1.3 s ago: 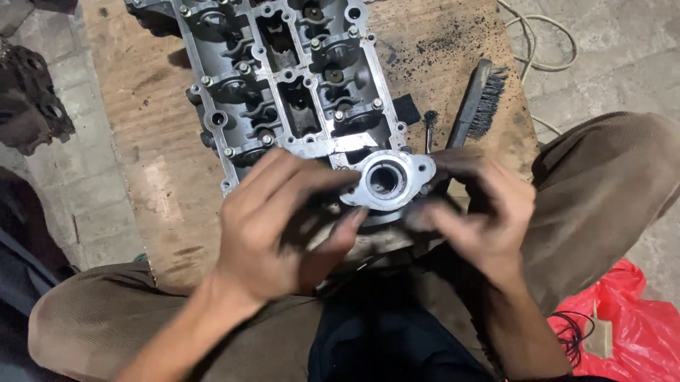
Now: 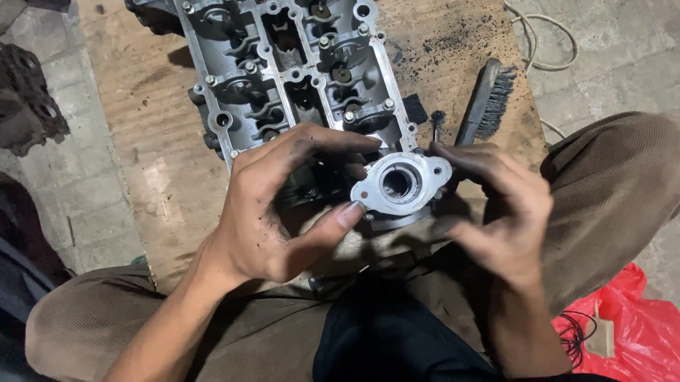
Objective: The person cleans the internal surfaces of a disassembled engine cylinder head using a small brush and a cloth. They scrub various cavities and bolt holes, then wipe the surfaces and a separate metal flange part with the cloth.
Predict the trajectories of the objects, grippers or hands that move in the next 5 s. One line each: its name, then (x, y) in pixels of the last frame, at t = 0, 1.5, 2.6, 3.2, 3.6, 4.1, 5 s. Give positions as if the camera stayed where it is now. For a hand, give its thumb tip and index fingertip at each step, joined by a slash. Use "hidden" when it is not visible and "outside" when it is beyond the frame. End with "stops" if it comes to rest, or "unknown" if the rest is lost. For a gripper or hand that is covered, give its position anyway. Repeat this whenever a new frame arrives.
long steel bolt: (442, 193) hidden (461, 196) (454, 163) hidden hidden hidden
left hand: (356, 218)/(369, 149) (324, 164)/(322, 127) (311, 149)/(308, 114) (299, 149)/(302, 116) (262, 153)/(282, 132) (283, 168)/(293, 148) (277, 188)/(270, 151)
right hand: (422, 235)/(441, 152) (422, 212)/(468, 186) (480, 194)/(506, 174) (466, 151)/(463, 143) (398, 210)/(432, 152) (412, 201)/(435, 148) (425, 183)/(440, 128)

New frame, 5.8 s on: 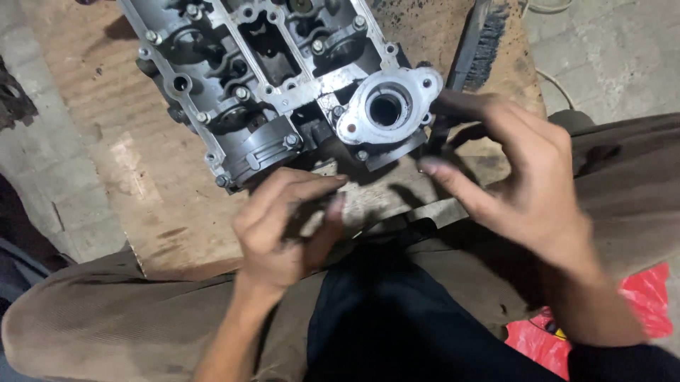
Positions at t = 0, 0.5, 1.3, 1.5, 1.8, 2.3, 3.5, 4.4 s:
left hand: (345, 198)/(335, 184) (341, 184)/(339, 156) (351, 195)/(351, 163) (356, 198)/(352, 155) (360, 202)/(356, 153) (348, 194)/(339, 150) (306, 185)/(320, 161) (305, 188)/(319, 164)
right hand: (421, 165)/(440, 98) (361, 161)/(382, 149) (358, 155)/(369, 150) (375, 167)/(394, 145) (357, 166)/(438, 51) (376, 167)/(420, 153) (359, 158)/(385, 158) (358, 158)/(378, 154)

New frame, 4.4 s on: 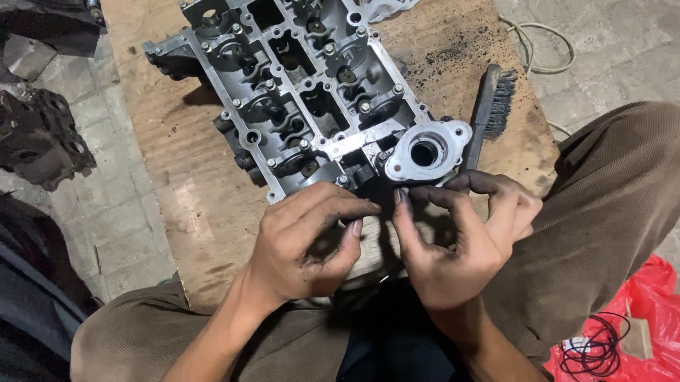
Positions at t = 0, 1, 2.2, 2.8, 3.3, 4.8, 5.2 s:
left hand: (353, 230)/(367, 208) (356, 231)/(367, 207) (357, 233)/(366, 210) (390, 244)/(395, 195) (390, 248)/(394, 195) (378, 227)/(384, 193) (380, 232)/(391, 191)
right hand: (398, 201)/(418, 197) (398, 202)/(417, 193) (394, 199)/(415, 195) (402, 201)/(442, 117) (409, 212)/(435, 122) (414, 208)/(439, 119) (412, 202)/(440, 120)

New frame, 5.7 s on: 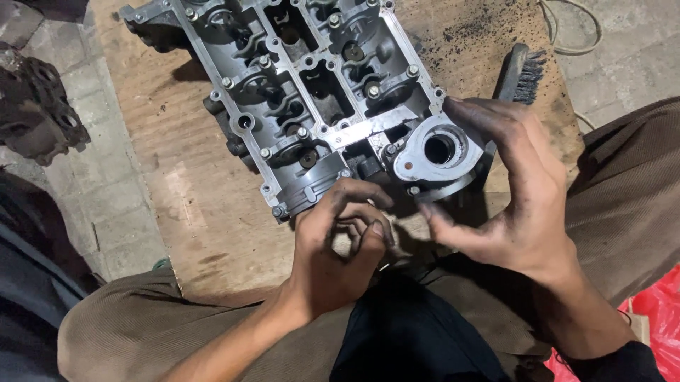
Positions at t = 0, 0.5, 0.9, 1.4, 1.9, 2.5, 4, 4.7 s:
aluminium cylinder head with flange: (310, 64) (310, 64) (310, 64) (310, 64) (310, 64) (310, 64) (296, 104) (311, 111)
hex-head flange bolt: (413, 191) (414, 189) (411, 191) (410, 185) (402, 193) (398, 190) (461, 93) (473, 98)
left hand: (376, 228)/(384, 201) (380, 226)/(391, 193) (398, 242)/(398, 197) (416, 212)/(396, 192) (421, 205)/(411, 212) (415, 202)/(413, 214) (178, 168)/(161, 202) (187, 74)/(200, 96)
right hand: (420, 202)/(457, 105) (425, 197)/(457, 106) (414, 200)/(449, 113) (502, 176)/(481, 90) (472, 163)/(462, 118) (464, 166)/(458, 121) (472, 94)/(492, 83) (486, 100)/(504, 87)

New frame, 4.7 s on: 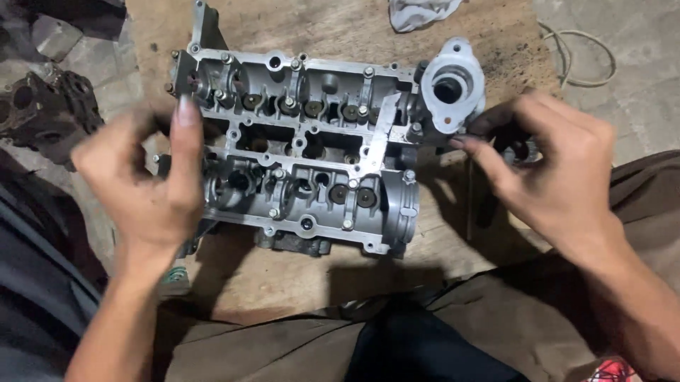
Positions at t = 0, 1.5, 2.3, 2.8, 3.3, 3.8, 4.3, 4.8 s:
left hand: (187, 110)/(199, 127) (330, 235)/(335, 242) (336, 238)/(333, 245) (337, 244)/(334, 244) (336, 242)/(336, 244) (333, 238)/(333, 245) (401, 144)/(398, 126) (403, 141)/(395, 134)
right hand: (469, 138)/(485, 128) (457, 153)/(481, 134) (468, 148)/(476, 132) (462, 146)/(485, 138) (450, 148)/(479, 134) (444, 159)/(483, 137) (456, 149)/(471, 140) (440, 157)/(476, 127)

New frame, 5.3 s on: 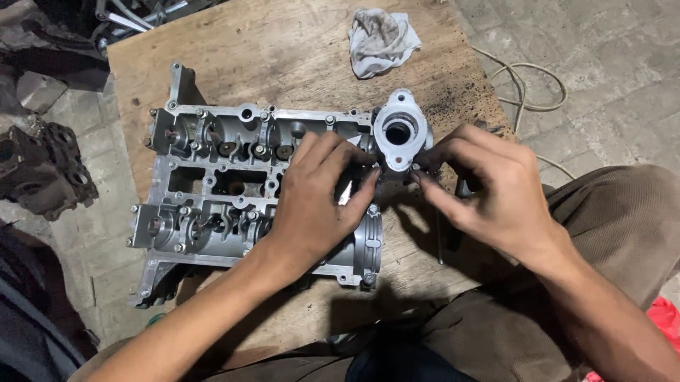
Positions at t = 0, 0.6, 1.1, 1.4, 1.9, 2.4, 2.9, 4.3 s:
hex-head flange bolt: (415, 168) (413, 167) (415, 167) (415, 168) (415, 166) (414, 166) (414, 167) (430, 160)
right hand: (426, 181)/(434, 168) (421, 177)/(442, 169) (414, 186)/(436, 160) (421, 184)/(432, 162) (425, 178)/(434, 163) (415, 181)/(439, 158) (427, 181)/(430, 163) (434, 167)/(444, 155)

